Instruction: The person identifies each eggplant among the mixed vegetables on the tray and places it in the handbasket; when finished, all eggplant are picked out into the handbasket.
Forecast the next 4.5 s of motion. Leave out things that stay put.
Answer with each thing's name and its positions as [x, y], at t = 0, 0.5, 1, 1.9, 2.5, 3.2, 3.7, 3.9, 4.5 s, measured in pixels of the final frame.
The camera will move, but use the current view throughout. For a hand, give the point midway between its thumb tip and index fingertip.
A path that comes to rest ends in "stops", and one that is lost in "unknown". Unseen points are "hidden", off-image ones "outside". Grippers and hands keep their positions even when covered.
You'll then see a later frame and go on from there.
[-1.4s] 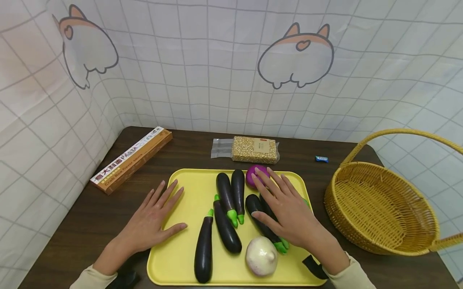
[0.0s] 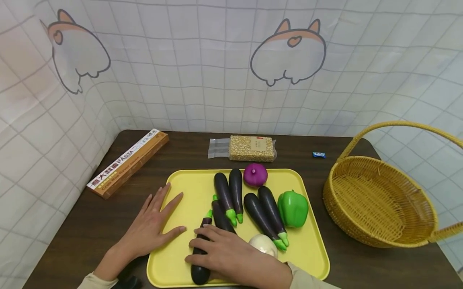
dark purple eggplant with green stem: [203, 250] [194, 257] [205, 257] [308, 199] [359, 172] [374, 173] [373, 180] stops
right hand: [194, 261] [186, 271] [195, 262] [285, 191] [334, 167] [351, 165] [350, 173] [350, 175] [353, 178]

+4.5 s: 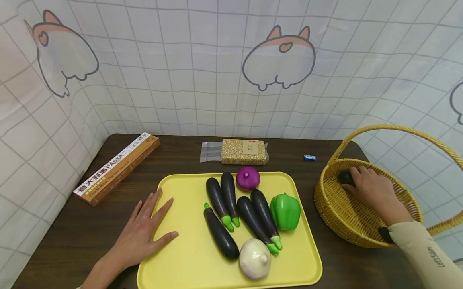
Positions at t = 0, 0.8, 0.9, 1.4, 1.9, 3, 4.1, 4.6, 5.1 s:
dark purple eggplant with green stem: [221, 233] [221, 233] [221, 233] [221, 233] [221, 233] [221, 233] [218, 234] [206, 241] [207, 244]
right hand: [343, 179] [344, 175] [341, 174] [328, 171] [302, 167] [236, 195] [208, 225] [203, 239] [208, 237]

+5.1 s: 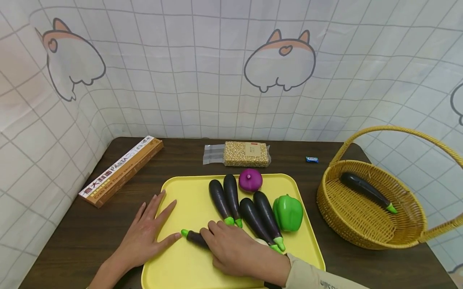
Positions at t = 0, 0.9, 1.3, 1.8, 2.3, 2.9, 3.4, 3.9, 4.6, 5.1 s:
dark purple eggplant with green stem: [210, 243] [227, 230] [249, 221] [288, 198] [335, 172] [357, 172] [363, 177] [361, 184] [360, 188] [356, 194]
right hand: [211, 238] [221, 227] [241, 218] [280, 197] [323, 174] [346, 172] [350, 177] [348, 183] [343, 188] [348, 189]

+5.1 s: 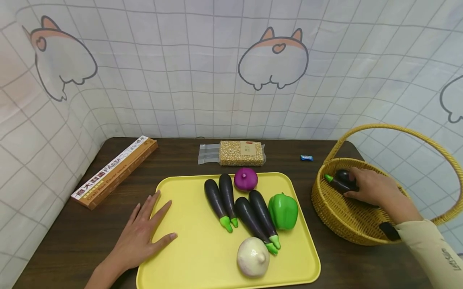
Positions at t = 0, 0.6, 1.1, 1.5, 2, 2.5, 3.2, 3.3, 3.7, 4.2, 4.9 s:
dark purple eggplant with green stem: [216, 203] [216, 203] [216, 203] [216, 203] [216, 203] [216, 203] [216, 203] [216, 203] [216, 203] [211, 209] [205, 213]
right hand: [342, 187] [338, 183] [324, 180] [307, 182] [282, 186] [258, 191] [222, 193] [218, 192] [211, 189] [199, 196] [193, 202]

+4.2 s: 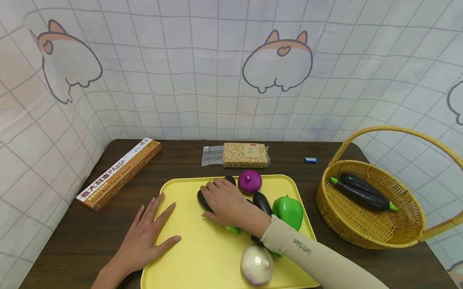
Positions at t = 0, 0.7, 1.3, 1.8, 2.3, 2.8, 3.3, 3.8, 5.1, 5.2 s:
dark purple eggplant with green stem: [215, 211] [208, 215] [210, 211] [231, 203] [265, 196] [309, 181] [345, 174] [351, 182] [348, 197] [348, 197]
right hand: [203, 198] [197, 204] [198, 201] [216, 193] [248, 187] [288, 173] [320, 164] [327, 173] [324, 183] [324, 183]

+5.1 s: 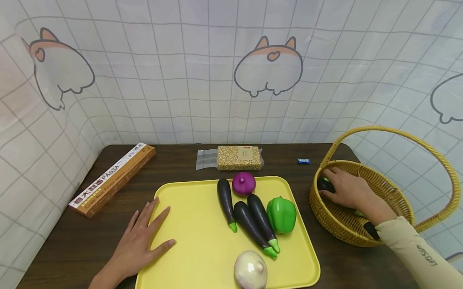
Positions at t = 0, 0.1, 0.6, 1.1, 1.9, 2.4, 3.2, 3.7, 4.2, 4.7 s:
dark purple eggplant with green stem: [226, 203] [226, 203] [226, 203] [226, 203] [226, 203] [226, 203] [223, 204] [216, 204] [205, 215] [201, 208]
right hand: [316, 183] [316, 183] [316, 176] [297, 175] [242, 185] [222, 188] [219, 191] [209, 192] [197, 204] [195, 195]

